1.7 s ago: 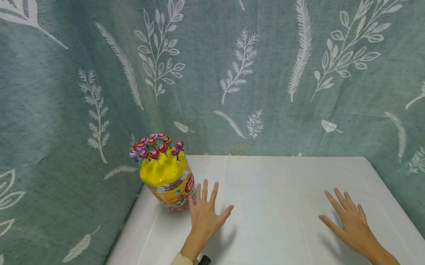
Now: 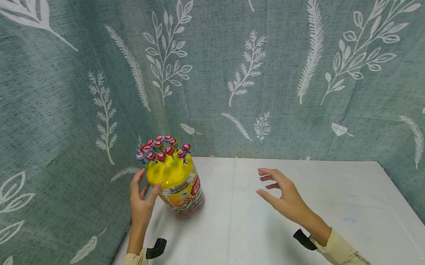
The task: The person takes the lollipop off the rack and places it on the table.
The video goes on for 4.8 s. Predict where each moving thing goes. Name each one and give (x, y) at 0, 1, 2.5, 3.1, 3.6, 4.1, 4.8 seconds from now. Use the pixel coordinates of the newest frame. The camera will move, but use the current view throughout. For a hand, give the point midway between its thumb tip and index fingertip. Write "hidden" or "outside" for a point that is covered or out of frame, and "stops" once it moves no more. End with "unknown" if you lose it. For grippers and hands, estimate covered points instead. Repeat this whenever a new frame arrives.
purple lollipop with yellow stick: (182, 155) (182, 155) (211, 148) (223, 159) (231, 167) (235, 172) (238, 178)
left hand: (148, 177) (154, 170) stops
right hand: (251, 180) (186, 159) (205, 150) (217, 161) (225, 169) (229, 174) (233, 179)

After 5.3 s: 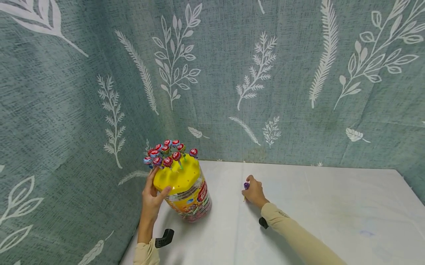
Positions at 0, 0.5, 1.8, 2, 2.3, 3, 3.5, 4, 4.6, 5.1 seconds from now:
purple lollipop with red-topped wrapper: (194, 153) (194, 153) (194, 153) (194, 153) (194, 153) (193, 150) (212, 148) (229, 156) (243, 168) (251, 173)
right hand: (239, 186) (238, 181) (212, 160) (207, 158) (197, 156) (189, 151) (207, 149) (223, 157) (237, 169) (244, 175)

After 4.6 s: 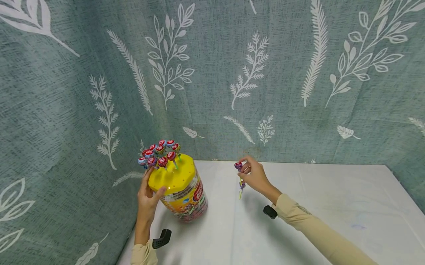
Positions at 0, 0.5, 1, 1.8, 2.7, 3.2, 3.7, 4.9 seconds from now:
purple lollipop with red-topped wrapper: (238, 166) (246, 172) (251, 178) (254, 186) stops
green lollipop: (175, 148) (175, 148) (175, 148) (175, 148) (175, 148) (175, 148) (177, 143) (243, 160)
right hand: (232, 168) (239, 173) (245, 179) (249, 187) (215, 159) (178, 150) (172, 143) (235, 161)

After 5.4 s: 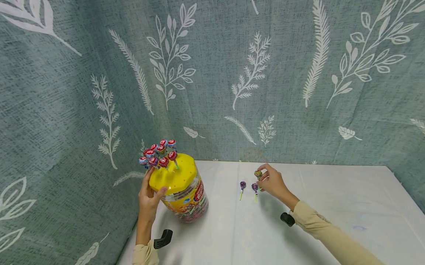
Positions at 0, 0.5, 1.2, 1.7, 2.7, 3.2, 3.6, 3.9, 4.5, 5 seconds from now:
green lollipop: (258, 175) (266, 187) (269, 190) stops
red lollipop with green stick: (173, 157) (173, 157) (173, 157) (173, 157) (173, 157) (175, 153) (195, 145) (220, 146) (260, 164) (275, 181)
right hand: (251, 176) (260, 188) (256, 180) (230, 166) (176, 157) (168, 154) (190, 146) (213, 148) (252, 165) (268, 182)

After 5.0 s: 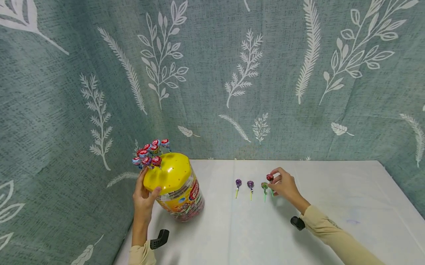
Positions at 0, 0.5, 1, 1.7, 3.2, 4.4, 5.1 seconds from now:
red lollipop with green stick: (270, 178) (279, 187) stops
red lollipop with yellow stick: (156, 161) (156, 161) (156, 161) (156, 161) (158, 158) (206, 153) (249, 161)
right hand: (263, 179) (272, 188) (270, 178) (228, 163) (153, 160) (199, 155) (241, 163)

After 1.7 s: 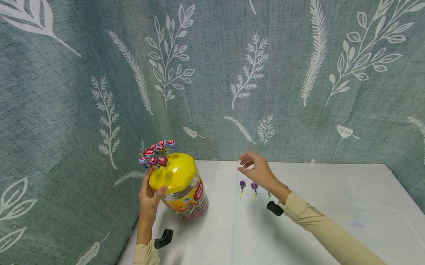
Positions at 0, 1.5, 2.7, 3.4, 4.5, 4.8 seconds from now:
red lollipop with yellow stick: (162, 161) (164, 158) (211, 153) (254, 162) (292, 180) (297, 186)
right hand: (233, 164) (159, 160) (205, 155) (246, 164) (285, 181) (289, 186)

